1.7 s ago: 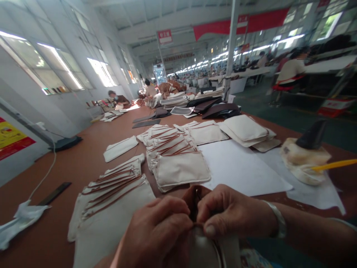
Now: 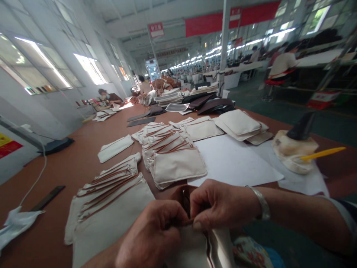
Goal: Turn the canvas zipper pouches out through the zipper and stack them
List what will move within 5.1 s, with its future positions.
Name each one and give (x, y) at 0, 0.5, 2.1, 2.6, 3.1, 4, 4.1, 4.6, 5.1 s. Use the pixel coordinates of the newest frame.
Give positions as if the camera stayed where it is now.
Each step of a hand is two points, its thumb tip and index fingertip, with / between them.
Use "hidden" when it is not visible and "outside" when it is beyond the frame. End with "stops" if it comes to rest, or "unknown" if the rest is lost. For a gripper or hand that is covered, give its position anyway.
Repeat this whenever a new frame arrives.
cream canvas pouch with brown trim: (201, 242) (194, 240) (197, 233) (231, 154) (244, 123) stops
cream canvas pouch with brown trim: (113, 222) (113, 222) (113, 222) (113, 222) (120, 218) (178, 244) (176, 242) (186, 235) (190, 233)
left hand: (176, 236)/(188, 235) (187, 228)/(185, 239) (190, 221)/(178, 234) (136, 158)/(128, 146) (135, 188)/(133, 184) (147, 244)/(159, 227) (147, 245)/(160, 225) (183, 238)/(178, 222) (188, 217)/(185, 227)
right hand: (196, 237)/(198, 229) (197, 209)/(196, 211) (197, 214)/(204, 219) unknown

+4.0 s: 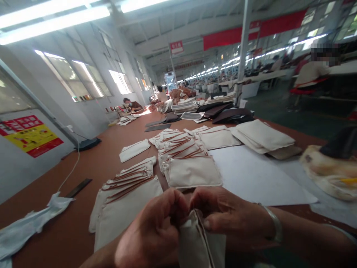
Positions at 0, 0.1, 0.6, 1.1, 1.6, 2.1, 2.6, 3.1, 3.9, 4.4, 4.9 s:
cream canvas pouch with brown trim: (200, 242) (199, 238) (206, 237) (209, 237) (212, 240) (211, 243) (223, 243) (227, 244) (230, 248) (225, 247) (223, 249)
left hand: (172, 236)/(183, 222) (174, 235)/(185, 219) (205, 237)/(198, 223) (208, 220)/(204, 230) (206, 224)/(204, 234) (213, 215)/(210, 234) (219, 230)/(208, 239) (217, 228)/(207, 238) (218, 233)/(208, 244) (229, 266)/(216, 242) (219, 233)/(204, 248)
right hand: (202, 231)/(191, 219) (204, 232)/(202, 225) (211, 224)/(209, 223) (214, 234)/(211, 219) (219, 221)/(213, 220) (227, 234)/(223, 238) (222, 210)/(230, 229) (226, 214)/(228, 234) (228, 220)/(236, 244) (226, 235)/(235, 240) (227, 232)/(236, 240)

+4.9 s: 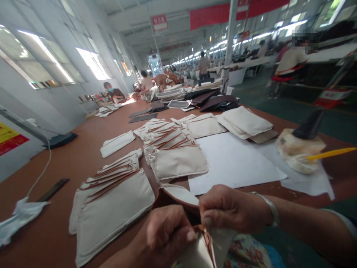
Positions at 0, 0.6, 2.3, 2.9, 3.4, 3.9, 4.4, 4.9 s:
cream canvas pouch with brown trim: (202, 240) (197, 233) (232, 219) (207, 224) (194, 213) (186, 226) (192, 225) (194, 227)
left hand: (196, 228)/(182, 244) (200, 220)/(196, 238) (208, 217)/(200, 215) (206, 187)/(204, 192) (155, 219)/(158, 207) (187, 214)/(184, 208) (193, 200)/(190, 207) (188, 201)/(188, 213)
right hand: (204, 228)/(214, 230) (217, 199)/(211, 201) (234, 183)/(240, 190) (202, 212)/(206, 205) (209, 193)/(215, 193) (191, 206)/(193, 202) (193, 200)/(196, 199) (199, 202)/(195, 203)

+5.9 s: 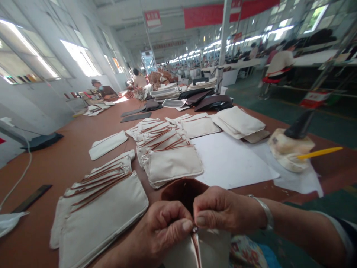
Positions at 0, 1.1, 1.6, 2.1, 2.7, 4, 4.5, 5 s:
cream canvas pouch with brown trim: (198, 240) (194, 225) (210, 123) (237, 116) stops
cream canvas pouch with brown trim: (102, 220) (102, 220) (102, 220) (103, 216) (137, 255) (225, 220) (193, 225) (195, 231)
cream canvas pouch with brown trim: hidden hidden hidden hidden (109, 204) (136, 222) (89, 229) (89, 229)
left hand: (195, 223)/(187, 236) (187, 204)/(181, 221) (99, 164)/(96, 155) (124, 183)/(122, 178) (133, 242)/(145, 229) (138, 190)/(141, 205) (156, 198)/(166, 185) (184, 226)/(182, 218)
right hand: (196, 223)/(207, 230) (199, 206)/(195, 196) (222, 117)/(216, 126) unknown

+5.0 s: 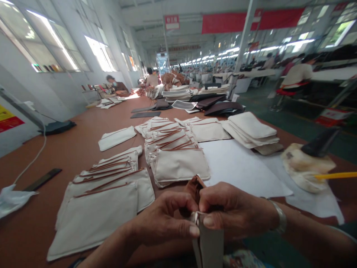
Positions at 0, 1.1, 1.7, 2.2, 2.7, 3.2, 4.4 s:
cream canvas pouch with brown trim: (208, 238) (216, 241) (213, 245) (222, 247) (220, 245) (216, 247) (251, 235)
left hand: (202, 232)/(199, 223) (209, 219)/(208, 227) (211, 223)/(212, 228) (218, 231)/(211, 236) (217, 228)/(211, 238) (208, 239)/(205, 216) (191, 230)/(181, 226)
right hand: (207, 225)/(211, 225) (218, 217)/(221, 221) (228, 227)/(223, 237) (223, 215)/(230, 229) (222, 211)/(229, 227) (222, 224)/(229, 237) (255, 180)/(268, 190)

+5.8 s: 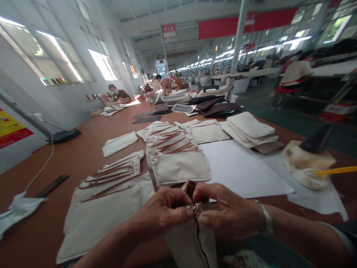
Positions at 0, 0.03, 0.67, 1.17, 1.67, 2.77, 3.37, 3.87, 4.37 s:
cream canvas pouch with brown trim: (192, 237) (192, 236) (196, 234) (199, 237) (201, 245) (206, 246) (205, 243) (209, 247) (200, 244)
left hand: (195, 213)/(193, 216) (195, 212)/(193, 215) (196, 213)/(197, 217) (193, 222)/(200, 222) (203, 221)/(201, 229) (199, 223)/(198, 232) (195, 222)/(197, 231) (195, 224)/(199, 233) (192, 222)/(192, 239)
right hand: (201, 228)/(196, 211) (199, 226)/(196, 210) (202, 210)/(202, 209) (211, 214)/(206, 221) (218, 229)/(212, 233) (212, 220)/(215, 232) (211, 218)/(218, 233) (214, 224)/(208, 229) (217, 229)/(215, 228)

